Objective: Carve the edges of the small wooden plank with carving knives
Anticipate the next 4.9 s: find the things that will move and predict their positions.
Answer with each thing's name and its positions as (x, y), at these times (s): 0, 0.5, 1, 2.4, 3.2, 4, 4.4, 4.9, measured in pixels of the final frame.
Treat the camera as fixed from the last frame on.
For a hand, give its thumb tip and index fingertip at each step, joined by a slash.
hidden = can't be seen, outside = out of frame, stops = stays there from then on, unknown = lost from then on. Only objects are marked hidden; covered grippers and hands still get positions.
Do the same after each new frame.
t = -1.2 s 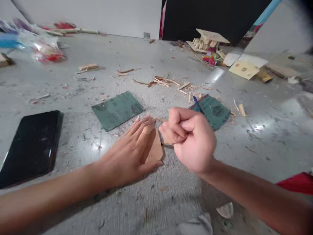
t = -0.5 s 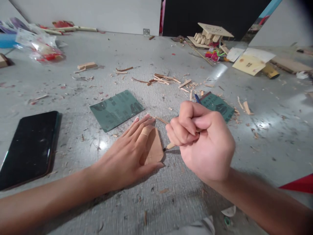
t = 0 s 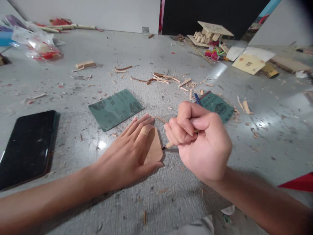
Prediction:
wooden-handled carving knife: (170, 144) (178, 141) hidden (174, 150) (176, 149) (173, 147) (169, 142) (171, 135)
right hand: (187, 118)/(200, 137) (179, 128)/(186, 142) (175, 117)/(199, 148) (205, 138)/(211, 157) (215, 154)/(221, 176) (208, 134)/(212, 156) (182, 128)/(190, 144) (196, 91)/(205, 122)

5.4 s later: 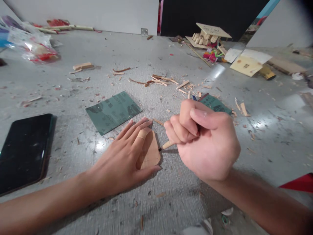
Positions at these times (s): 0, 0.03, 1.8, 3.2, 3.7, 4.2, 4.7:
small wooden plank: (150, 151) (150, 151) (150, 151) (137, 151) (133, 147) (131, 154) (135, 164)
wooden-handled carving knife: (169, 144) (169, 144) hidden hidden hidden hidden (179, 138)
thin wood sliver: hidden hidden hidden (147, 142) (171, 106) hidden hidden
left hand: (160, 168)/(156, 128) (160, 168)/(156, 128) (160, 167)/(157, 131) (150, 165)/(127, 121) (146, 178)/(128, 118) (141, 198)/(135, 122) (149, 206)/(136, 129)
right hand: (193, 103)/(207, 133) (193, 103)/(207, 133) (139, 113)/(169, 143) (155, 154)/(179, 158) (176, 114)/(200, 130) (146, 149)/(142, 126) (150, 147)/(144, 137)

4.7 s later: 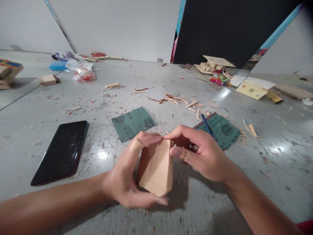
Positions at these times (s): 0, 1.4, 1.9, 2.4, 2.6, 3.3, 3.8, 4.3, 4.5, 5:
small wooden plank: (156, 168) (156, 149) (157, 152) (162, 155) (161, 155) (169, 168) stops
wooden-handled carving knife: (194, 148) hidden hidden hidden (193, 125) (204, 136) (201, 134) (194, 128) (194, 129) (191, 130)
left hand: (166, 208)/(161, 138) (167, 163)/(160, 126) (170, 169)/(157, 127) (171, 177)/(167, 138) (165, 173)/(164, 144) (168, 183)/(173, 162) (167, 182)/(171, 165) (167, 183)/(170, 163) stops
right hand: (169, 154)/(165, 145) (168, 142)/(161, 133) (172, 135)/(166, 131) (184, 122)/(181, 131) (181, 127)/(181, 140) (184, 128)/(179, 146) (180, 134)/(177, 145) (175, 132)/(175, 143) stops

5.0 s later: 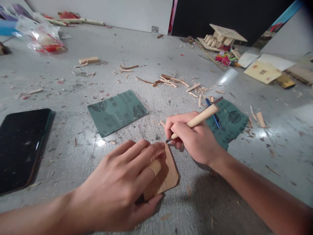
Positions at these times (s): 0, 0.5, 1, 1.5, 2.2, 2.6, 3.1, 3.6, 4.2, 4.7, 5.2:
wooden-handled carving knife: (195, 121) (193, 120) (190, 119) (188, 116) (183, 116) (187, 120) (185, 117) (179, 114) (178, 115) (191, 122) (195, 124)
right hand: (171, 126)/(171, 142) (170, 126)/(171, 141) (168, 126)/(170, 142) (166, 124)/(172, 141) (163, 125)/(172, 138) (164, 126)/(173, 142) (166, 125)/(171, 141) (162, 124)/(170, 139) (162, 124)/(171, 138) (169, 124)/(172, 143) (169, 128)/(173, 145)

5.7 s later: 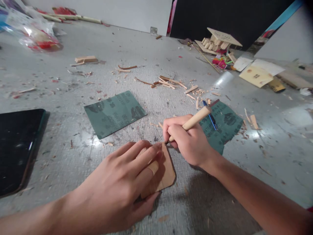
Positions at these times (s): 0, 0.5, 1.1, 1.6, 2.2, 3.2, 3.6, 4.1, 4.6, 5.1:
wooden-handled carving knife: (191, 122) (186, 119) (181, 126) (186, 128) (236, 152) (196, 129) (193, 125) (186, 122) (182, 124) hidden
left hand: (158, 184)/(164, 166) (158, 184)/(163, 169) (158, 186)/(162, 167) (158, 188)/(164, 169) (156, 187)/(162, 173) (157, 187)/(163, 166) (157, 187)/(162, 167) (157, 186)/(164, 165) (156, 189)/(164, 166) (154, 192)/(169, 164)
right hand: (168, 128)/(170, 145) (165, 126)/(169, 143) (161, 129)/(173, 143) (165, 129)/(172, 147) (188, 131)/(182, 151) (171, 132)/(172, 148) (171, 130)/(171, 146) (165, 127)/(172, 144) (162, 128)/(173, 143) unknown

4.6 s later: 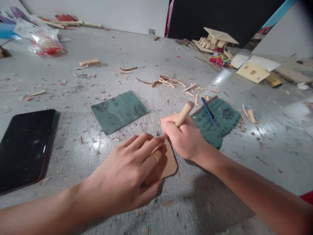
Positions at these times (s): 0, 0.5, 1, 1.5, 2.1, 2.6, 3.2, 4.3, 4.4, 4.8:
wooden-handled carving knife: (181, 117) (178, 133) (173, 123) (174, 130) (176, 142) (194, 114) hidden (199, 112) (196, 112) (179, 103)
left hand: (160, 177)/(166, 157) (159, 179)/(171, 154) (159, 178)/(172, 152) (160, 177)/(164, 162) (159, 178)/(165, 160) (160, 176)/(170, 151) (159, 176)/(164, 162) (160, 177)/(167, 156) (159, 177)/(167, 157) (160, 178)/(167, 154)
right hand: (164, 122)/(174, 135) (161, 58)/(177, 113) (141, 61)/(174, 93) (148, 135)/(212, 167) (145, 91)/(192, 126) (163, 115)/(188, 135) (209, 94)/(231, 132) (168, 105)/(188, 131) (165, 106)/(185, 132) (150, 106)/(171, 124)

